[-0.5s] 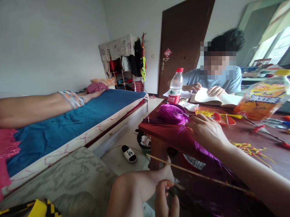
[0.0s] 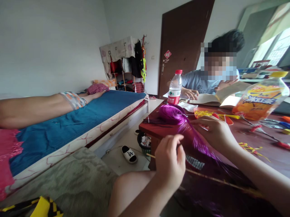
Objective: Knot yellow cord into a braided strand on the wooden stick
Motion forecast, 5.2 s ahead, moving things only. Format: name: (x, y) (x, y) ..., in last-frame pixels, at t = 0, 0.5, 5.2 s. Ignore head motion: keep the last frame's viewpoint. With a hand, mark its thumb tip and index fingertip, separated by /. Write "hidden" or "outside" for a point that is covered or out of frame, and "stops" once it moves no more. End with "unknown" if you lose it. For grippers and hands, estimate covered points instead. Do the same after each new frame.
left hand: (178, 148)/(184, 140) (178, 138)/(183, 133) outside
right hand: (193, 124)/(189, 124) (190, 129)/(186, 133) unknown

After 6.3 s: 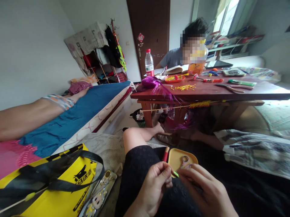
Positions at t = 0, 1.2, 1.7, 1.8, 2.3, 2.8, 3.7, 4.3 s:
thin dark wire: (173, 176) hidden hidden hidden hidden hidden hidden (176, 171)
left hand: (173, 167)/(172, 174) (175, 167)/(174, 176) (176, 168)/(174, 178) (176, 168)/(174, 179) (174, 166)/(173, 179) (170, 165)/(171, 177) (169, 167)/(170, 173) (171, 172)/(172, 179)
right hand: (182, 177)/(176, 174) (180, 177)/(177, 179) (181, 177)/(177, 181) (181, 177)/(177, 181) (181, 176)/(177, 171) (182, 173)/(179, 174) (177, 176)/(177, 178) (181, 181)/(180, 176)

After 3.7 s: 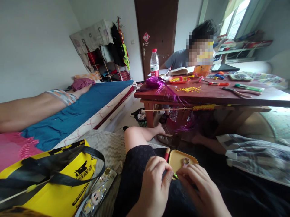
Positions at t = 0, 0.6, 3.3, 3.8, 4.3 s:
left hand: (172, 168)/(172, 174) (174, 172)/(174, 179) (164, 162)/(163, 186) stops
right hand: (180, 177)/(179, 179) (184, 182)/(182, 177) (181, 163)/(181, 178) stops

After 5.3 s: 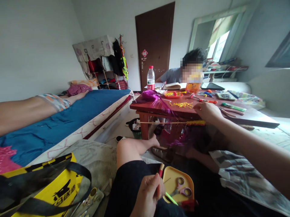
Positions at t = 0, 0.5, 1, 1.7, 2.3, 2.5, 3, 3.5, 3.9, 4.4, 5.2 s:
thin dark wire: (167, 181) (165, 186) (163, 193) (176, 186) (177, 187) (174, 186) (176, 188) (180, 183) (177, 180) (179, 177) (177, 184)
short yellow cord piece: hidden hidden (188, 197) (196, 185) (185, 189) (188, 188) (182, 188) (184, 192) (178, 192) stops
left hand: (158, 174)/(157, 198) (153, 166)/(153, 189) (156, 167)/(160, 190) (178, 195)/(179, 206) (178, 195)/(185, 204) (178, 194)/(182, 202) (180, 198)/(185, 206) (182, 198)/(180, 210) (182, 199)/(185, 211) (183, 201)/(184, 205) (175, 198)/(175, 199)
right hand: (192, 107)/(193, 109) (187, 90)/(184, 93) (183, 196)/(177, 193) (194, 190)/(184, 168) (184, 191)/(181, 192) (186, 190)/(183, 191) (181, 190)/(182, 192) (179, 196)/(177, 201) (179, 195)/(174, 196) (178, 192)/(174, 192) outside/(172, 199)

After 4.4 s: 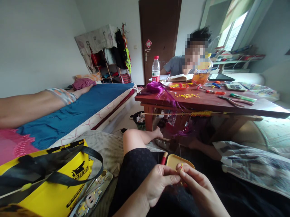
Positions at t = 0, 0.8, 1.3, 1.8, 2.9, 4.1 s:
thin dark wire: (181, 159) (179, 164) (178, 167) (179, 170) (178, 170) hidden
short yellow cord piece: (180, 169) (179, 170) (178, 170) (177, 175) (177, 172) hidden
left hand: (184, 177)/(185, 180) (178, 175)/(177, 175) (179, 171)/(178, 178) (178, 174)/(177, 183) (179, 175)/(177, 181) (175, 179)/(178, 177)
right hand: (180, 171)/(176, 171) (192, 192)/(174, 173) (185, 171)/(184, 170) (178, 172)/(178, 172) (189, 172)/(188, 165) (188, 183)/(173, 180)

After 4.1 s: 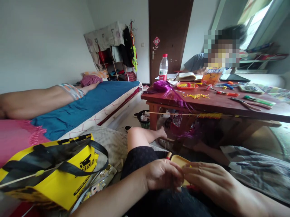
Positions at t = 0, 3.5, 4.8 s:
left hand: (180, 178)/(183, 176) (172, 148)/(172, 150) unknown
right hand: (194, 184)/(178, 179) (149, 124)/(149, 125) unknown

